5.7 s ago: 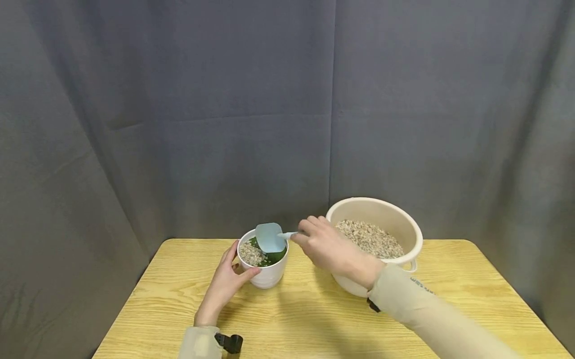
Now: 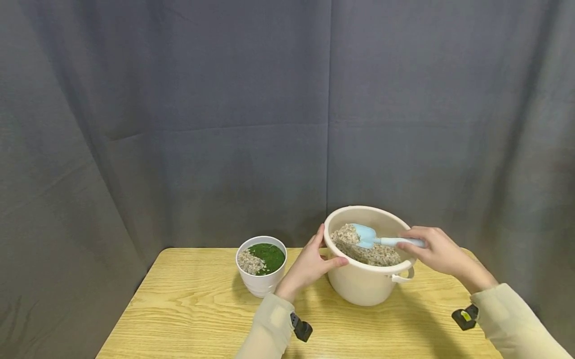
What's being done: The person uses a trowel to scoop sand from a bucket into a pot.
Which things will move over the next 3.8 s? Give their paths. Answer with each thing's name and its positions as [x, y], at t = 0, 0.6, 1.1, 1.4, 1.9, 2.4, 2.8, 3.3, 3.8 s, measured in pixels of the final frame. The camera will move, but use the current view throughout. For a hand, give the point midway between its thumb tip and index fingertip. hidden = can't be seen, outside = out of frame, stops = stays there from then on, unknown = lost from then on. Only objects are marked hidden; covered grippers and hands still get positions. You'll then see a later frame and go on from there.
light blue plastic trowel: [372, 239] [377, 239] [381, 239] [386, 240] [380, 242] [387, 241] [385, 240] [368, 234] [334, 233]
left hand: [333, 235] [333, 235] [332, 236] [326, 239] [261, 247] [250, 256] stops
right hand: [392, 240] [395, 242] [397, 245] [401, 247] [394, 248] [400, 248] [398, 248] [381, 244] [350, 243]

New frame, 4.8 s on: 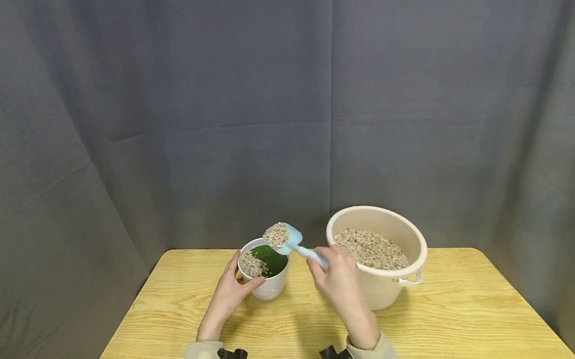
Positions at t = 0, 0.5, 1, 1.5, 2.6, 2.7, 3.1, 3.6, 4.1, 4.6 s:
light blue plastic trowel: [294, 244] [284, 251] [277, 259] [277, 261] [273, 261] [273, 260] [277, 257] [279, 258] [270, 262] [265, 263]
right hand: [311, 252] [300, 256] [289, 262] [287, 262] [287, 258] [288, 258] [294, 255] [298, 254] [290, 258] [287, 259]

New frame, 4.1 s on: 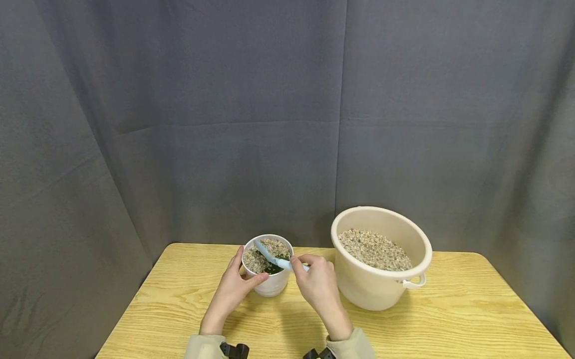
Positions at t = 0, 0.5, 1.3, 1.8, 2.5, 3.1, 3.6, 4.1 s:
light blue plastic trowel: [273, 259] [269, 260] [277, 257] [283, 250] [286, 246] [286, 240] [291, 237] [306, 234]
right hand: [293, 256] [290, 257] [292, 256] [294, 254] [297, 251] [302, 247] [310, 243] [327, 241]

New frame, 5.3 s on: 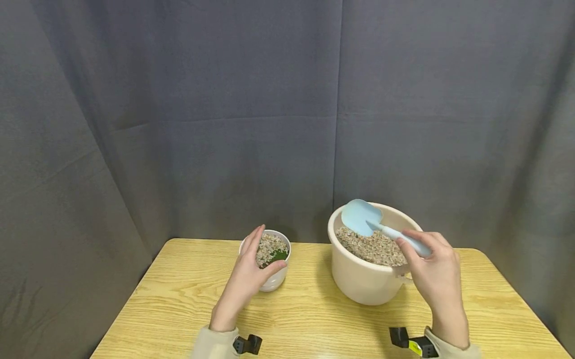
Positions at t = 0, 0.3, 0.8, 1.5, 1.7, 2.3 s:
light blue plastic trowel: [374, 224] [391, 228] [391, 232] [391, 240] [391, 243] [398, 242]
left hand: [277, 238] [298, 240] [325, 241] [337, 236] stops
right hand: [396, 233] [413, 235] [412, 234] [409, 238] [409, 237] [410, 231]

